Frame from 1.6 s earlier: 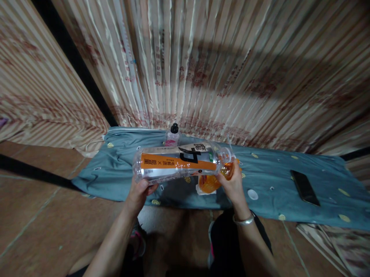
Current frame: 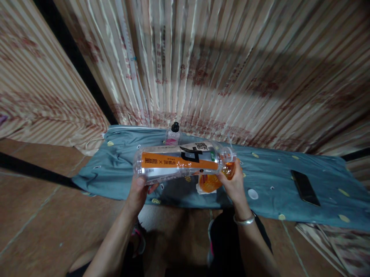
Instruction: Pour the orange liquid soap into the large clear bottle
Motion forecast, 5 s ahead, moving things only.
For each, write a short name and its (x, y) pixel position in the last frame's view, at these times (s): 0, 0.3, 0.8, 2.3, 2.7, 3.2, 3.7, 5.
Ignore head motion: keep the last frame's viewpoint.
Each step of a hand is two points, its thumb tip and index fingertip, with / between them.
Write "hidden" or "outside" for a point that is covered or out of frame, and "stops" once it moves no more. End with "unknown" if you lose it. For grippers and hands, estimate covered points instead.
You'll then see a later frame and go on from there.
left hand: (140, 174)/(156, 166) (141, 173)/(157, 166) (144, 173)/(156, 161) (149, 168)/(153, 152) (147, 169)/(151, 152) stops

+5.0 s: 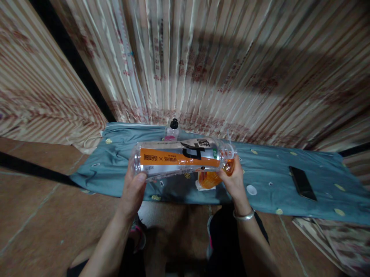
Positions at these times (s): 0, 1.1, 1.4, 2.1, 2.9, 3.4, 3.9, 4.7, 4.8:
left hand: (146, 167)/(149, 149) (145, 170)/(148, 158) (145, 170)/(147, 151) stops

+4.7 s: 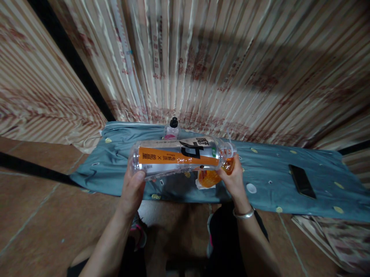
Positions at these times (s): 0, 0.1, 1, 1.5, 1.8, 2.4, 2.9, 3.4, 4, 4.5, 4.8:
left hand: (145, 167)/(147, 153) (145, 167)/(147, 153) (145, 166)/(146, 145) (144, 167)/(147, 147) (146, 167)/(149, 151) (148, 174)/(146, 151) (149, 178)/(148, 152) stops

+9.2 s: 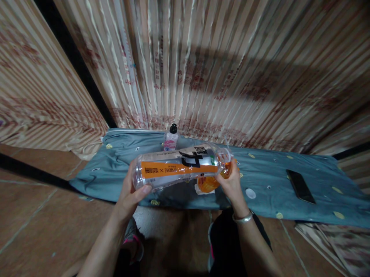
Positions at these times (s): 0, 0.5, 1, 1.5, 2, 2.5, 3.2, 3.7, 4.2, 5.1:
left hand: (149, 183)/(148, 157) (151, 181)/(149, 157) (152, 182)/(150, 157) (152, 181)/(150, 156) (152, 180)/(150, 157) (153, 180)/(150, 156) (155, 177)/(152, 152) (154, 175)/(152, 151) (154, 179)/(152, 155) (154, 182)/(151, 158)

